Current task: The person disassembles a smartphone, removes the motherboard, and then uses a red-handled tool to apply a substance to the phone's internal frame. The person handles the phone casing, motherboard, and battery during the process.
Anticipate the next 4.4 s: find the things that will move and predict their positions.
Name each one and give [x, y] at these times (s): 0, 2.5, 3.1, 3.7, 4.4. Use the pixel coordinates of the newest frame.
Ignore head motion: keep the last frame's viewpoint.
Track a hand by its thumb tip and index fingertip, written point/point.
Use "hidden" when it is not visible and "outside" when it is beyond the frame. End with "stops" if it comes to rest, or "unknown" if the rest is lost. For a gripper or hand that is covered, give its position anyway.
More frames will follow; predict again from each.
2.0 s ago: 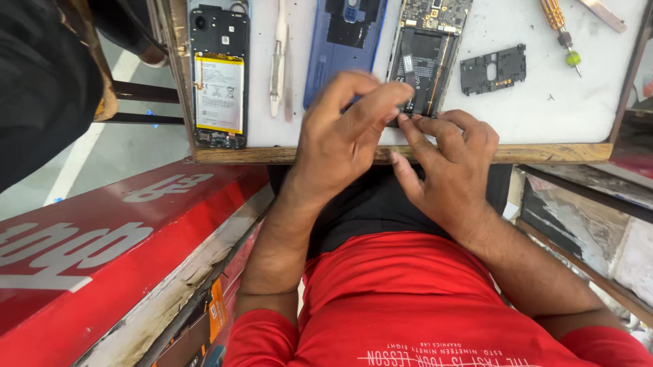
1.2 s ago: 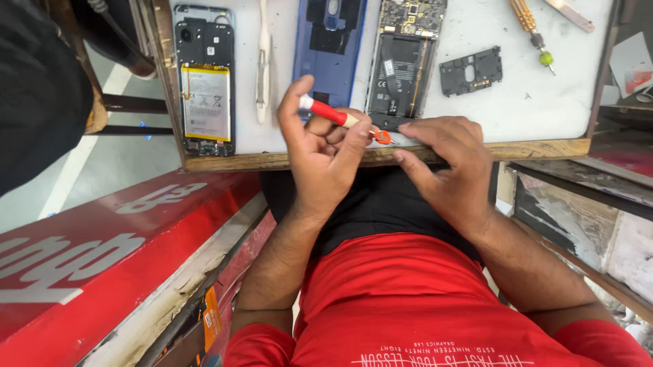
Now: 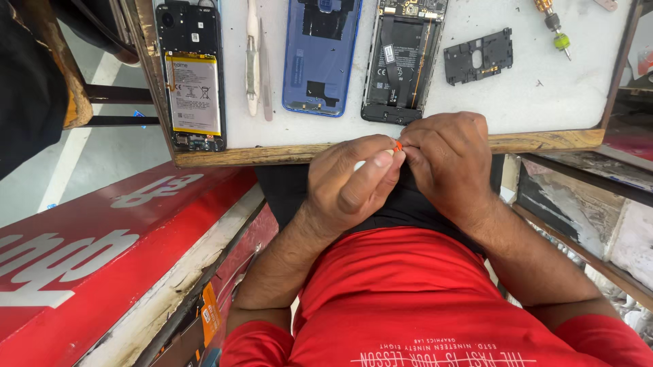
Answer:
red and white screwdriver with orange tip magnet: [375, 159] [333, 114] [334, 112] [378, 101] [386, 104]
left hand: [402, 156]/[386, 154] [360, 115]/[294, 100] [360, 113]/[298, 86] [407, 107]/[364, 58] [414, 115]/[379, 72]
right hand: [400, 147]/[406, 142] outside [360, 205]/[361, 161] [356, 200]/[365, 151] [353, 203]/[363, 154]

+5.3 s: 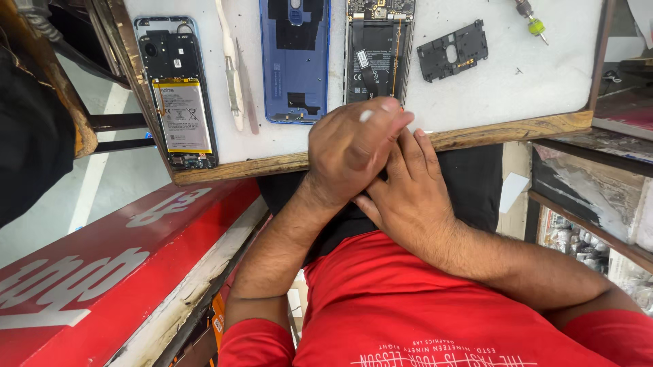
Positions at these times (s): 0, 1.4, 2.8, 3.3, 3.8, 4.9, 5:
red and white screwdriver with orange tip magnet: [371, 115] [401, 108] [416, 113] [398, 114] [412, 117] [294, 92] [295, 91]
left hand: [418, 123]/[397, 104] [408, 134]/[438, 115] [430, 128]/[461, 113] [411, 122]/[438, 110] [422, 124]/[458, 119] [315, 88]/[261, 66] [315, 87]/[263, 66]
right hand: [359, 197]/[369, 158] [361, 196]/[371, 149] [369, 205]/[368, 159] outside outside [436, 109]/[441, 103] [432, 110]/[436, 103]

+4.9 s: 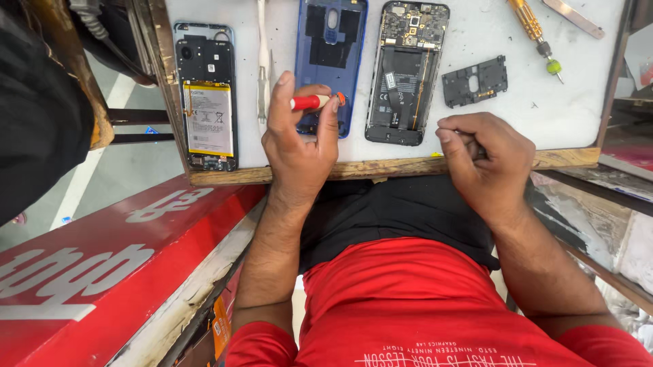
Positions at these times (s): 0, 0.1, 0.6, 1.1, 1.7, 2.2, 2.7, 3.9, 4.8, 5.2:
red and white screwdriver with orange tip magnet: [312, 102] [313, 101] [342, 127] [357, 127] [368, 145] [370, 151] [371, 141] hidden hidden hidden
left hand: [332, 100]/[285, 75] [332, 99]/[287, 75] [365, 137]/[309, 93] [381, 139]/[329, 93] [392, 152]/[341, 117] [393, 147]/[369, 139] [393, 139]/[360, 131] [400, 121]/[449, 114] [403, 123]/[449, 108] [398, 122]/[444, 112]
right hand: [445, 129]/[450, 125] [441, 130]/[446, 124] [417, 146]/[422, 132] [416, 152]/[422, 142] [413, 151]/[422, 145] [407, 158]/[415, 136] [407, 149]/[410, 133] [422, 116]/[428, 94] [420, 115]/[449, 63] [417, 126]/[445, 60]

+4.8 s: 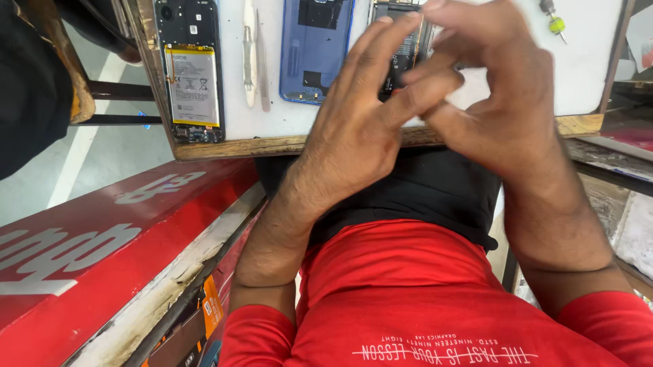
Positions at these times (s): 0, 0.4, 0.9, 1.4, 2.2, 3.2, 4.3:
red and white screwdriver with orange tip magnet: hidden hidden [405, 94] [406, 93] [464, 97] [277, 101] [357, 111]
left hand: [399, 98]/[446, 78] [393, 97]/[441, 82] [404, 102]/[446, 85] [413, 100]/[450, 86] [424, 103]/[467, 77] [302, 103]/[239, 86] [386, 129]/[323, 85]
right hand: [416, 86]/[446, 22] [413, 99]/[442, 20] [419, 92]/[446, 34] [437, 90]/[451, 38] [426, 67]/[469, 32] [439, 102]/[442, 101] [413, 132]/[420, 124]

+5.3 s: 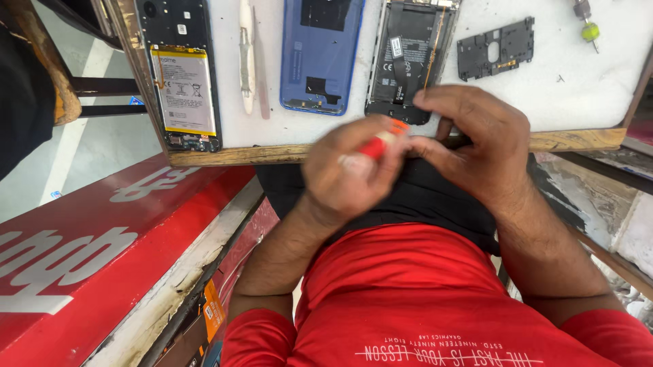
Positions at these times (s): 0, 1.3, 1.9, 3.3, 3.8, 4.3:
red and white screwdriver with orange tip magnet: [375, 146] [326, 123] [371, 134] hidden [374, 114] hidden
left hand: [397, 137]/[366, 142] [350, 118]/[299, 116] [387, 139]/[388, 144] [381, 115]/[409, 89] [394, 119]/[415, 102] [381, 111]/[404, 90]
right hand: [413, 135]/[427, 109] [430, 112]/[433, 111] [431, 110]/[433, 107] unknown

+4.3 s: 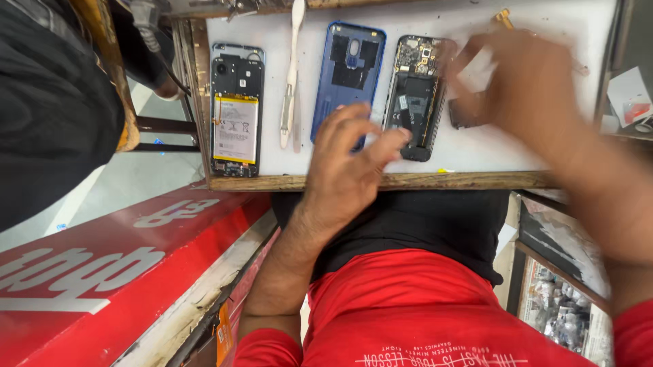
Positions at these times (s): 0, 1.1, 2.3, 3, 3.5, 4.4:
left hand: [389, 153]/[410, 135] [383, 149]/[401, 132] [382, 159]/[405, 137] [393, 157]/[415, 142] [324, 141]/[281, 127] [314, 140]/[259, 123]

